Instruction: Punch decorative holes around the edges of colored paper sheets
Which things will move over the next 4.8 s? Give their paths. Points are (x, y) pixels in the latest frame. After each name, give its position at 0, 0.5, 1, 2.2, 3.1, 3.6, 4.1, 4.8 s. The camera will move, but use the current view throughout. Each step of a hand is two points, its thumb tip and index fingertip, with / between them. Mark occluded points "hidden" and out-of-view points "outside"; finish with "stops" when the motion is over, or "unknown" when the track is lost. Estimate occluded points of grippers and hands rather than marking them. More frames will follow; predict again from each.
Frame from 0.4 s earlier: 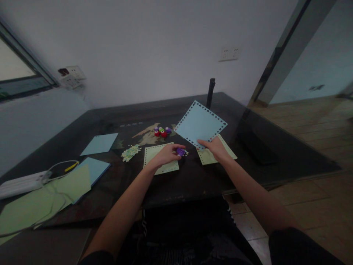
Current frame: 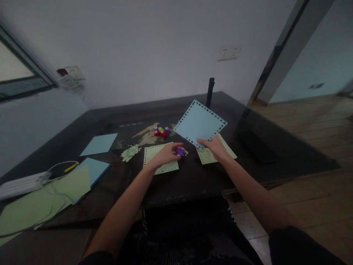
blue paper sheet with punched edges: (200, 124) (202, 121) (229, 127) (222, 133) (216, 138) (213, 144) (214, 148) (214, 148)
purple craft punch: (180, 152) (180, 149) (180, 140) (191, 122) stops
left hand: (180, 158)/(186, 146) (182, 155)/(185, 147) (185, 140)/(186, 136) (189, 124)/(192, 119) (200, 142)/(200, 145) (200, 150)/(200, 146) (201, 153)/(203, 152) (200, 153)/(202, 151)
right hand: (197, 140)/(199, 133) (200, 137)/(201, 132) (231, 137)/(233, 132) (229, 141)/(228, 138) (226, 145)/(224, 141) (227, 144)/(227, 138) (228, 147)/(227, 141) (227, 148)/(226, 142)

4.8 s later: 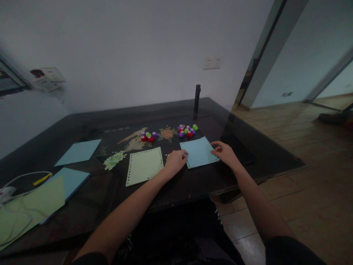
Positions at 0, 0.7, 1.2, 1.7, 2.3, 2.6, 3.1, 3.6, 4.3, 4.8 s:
green paper sheet with punched edges: (146, 166) (146, 166) (146, 166) (146, 166) (146, 166) (145, 165) (144, 162) (140, 156) (140, 144) (112, 131)
left hand: (186, 157)/(189, 155) (187, 157)/(189, 155) (184, 150)/(187, 148) (140, 156)/(140, 150) (142, 163)/(140, 151) (142, 163)/(141, 152) (138, 157)/(139, 152) (133, 155)/(134, 155) (136, 156)/(139, 156) (123, 143)/(124, 144)
right hand: (211, 152)/(211, 146) (211, 152)/(209, 150) (210, 147)/(208, 146) (158, 153)/(157, 148) (154, 158)/(153, 149) (154, 158)/(153, 148) (154, 158)/(154, 147) (153, 148)/(155, 142) (153, 141)/(154, 142) (154, 130)/(155, 139)

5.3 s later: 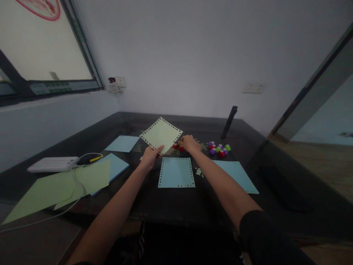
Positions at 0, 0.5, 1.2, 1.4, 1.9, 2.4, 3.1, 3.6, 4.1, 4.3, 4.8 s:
green paper sheet with punched edges: (161, 135) (161, 136) (166, 139) (182, 143) (188, 141) (187, 139) (190, 140) (192, 142) stops
green craft punch: hidden hidden (189, 144) (198, 155) (200, 155) (202, 156) stops
left hand: (165, 147)/(163, 146) (166, 146)/(164, 147) (173, 148)/(172, 146) (189, 153)/(188, 149) (193, 155)/(190, 149) (190, 154)/(186, 146) (191, 155)/(190, 148) (193, 159)/(189, 147) stops
right hand: (179, 142)/(181, 142) (178, 142)/(180, 140) (191, 142)/(190, 143) (199, 152)/(199, 152) (200, 158)/(200, 155) (202, 158)/(202, 154) (203, 158)/(203, 155) stops

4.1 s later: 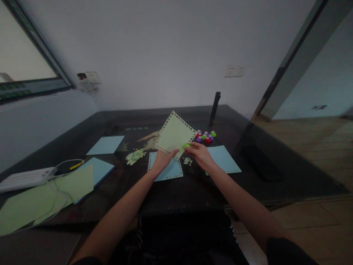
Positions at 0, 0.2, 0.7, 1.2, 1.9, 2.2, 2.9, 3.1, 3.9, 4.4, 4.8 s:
green craft punch: (186, 146) (186, 146) (186, 146) (186, 146) (187, 147) (187, 146) (188, 147) (188, 146) (186, 147) (191, 144) (194, 143)
left hand: (178, 149)/(175, 138) (178, 150)/(174, 138) (178, 150)/(175, 138) (178, 150)/(175, 138) (178, 151)/(176, 139) (178, 150)/(175, 139) (180, 152)/(176, 140) (180, 152)/(178, 142) (181, 151)/(183, 154) (179, 148)/(181, 153) (178, 148)/(180, 151)
right hand: (185, 148)/(189, 145) (185, 148)/(189, 145) (185, 148)/(189, 146) (185, 148)/(189, 146) (185, 148)/(189, 146) (186, 148)/(189, 146) (187, 148)/(189, 146) (187, 148)/(190, 146) (185, 150)/(186, 146) (192, 142)/(189, 144) (195, 139)/(190, 145)

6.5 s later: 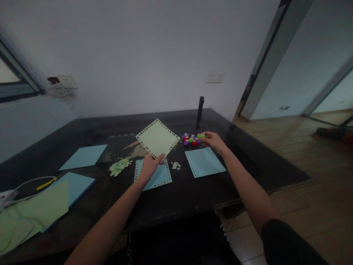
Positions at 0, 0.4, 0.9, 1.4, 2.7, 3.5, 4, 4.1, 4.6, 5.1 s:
green paper sheet with punched edges: (158, 139) (161, 142) (165, 144) (167, 144) (206, 155) (205, 162) stops
left hand: (164, 154)/(163, 158) (167, 157)/(165, 158) (169, 159)/(168, 157) (170, 160)/(170, 160) (191, 159)/(192, 158) (193, 166)/(194, 165) (203, 181)/(198, 165) (201, 179)/(197, 166) (202, 178)/(198, 168) (180, 165)/(181, 157)
right hand: (199, 139)/(199, 136) (201, 142)/(202, 140) (200, 142)/(201, 140) (199, 143)/(200, 140) (215, 150)/(215, 144) (215, 158)/(215, 154) (210, 150)/(206, 147) (209, 149)/(205, 148) (206, 149)/(205, 149) (197, 146)/(197, 147)

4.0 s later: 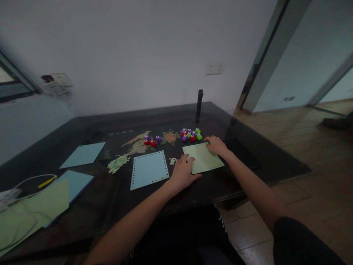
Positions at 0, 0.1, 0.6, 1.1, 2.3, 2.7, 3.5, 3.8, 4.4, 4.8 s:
blue paper sheet with punched edges: (149, 169) (149, 169) (149, 169) (149, 169) (149, 169) (145, 167) (145, 149) (147, 145) (173, 138) (177, 138)
left hand: (200, 176)/(195, 160) (199, 174)/(195, 161) (199, 173)/(196, 163) (176, 161)/(178, 152) (149, 164)/(148, 151) (147, 163)/(148, 152) (142, 156)/(140, 165) (144, 153)/(142, 163) (164, 146)/(162, 154) (166, 146)/(163, 154)
right hand: (208, 144)/(205, 142) (207, 143)/(204, 142) (205, 143)/(204, 144) (195, 141)/(194, 142) (159, 159)/(157, 151) (160, 154)/(156, 148) (165, 139)/(165, 135) (163, 154)/(161, 153) (179, 151)/(178, 149) (180, 151)/(178, 147)

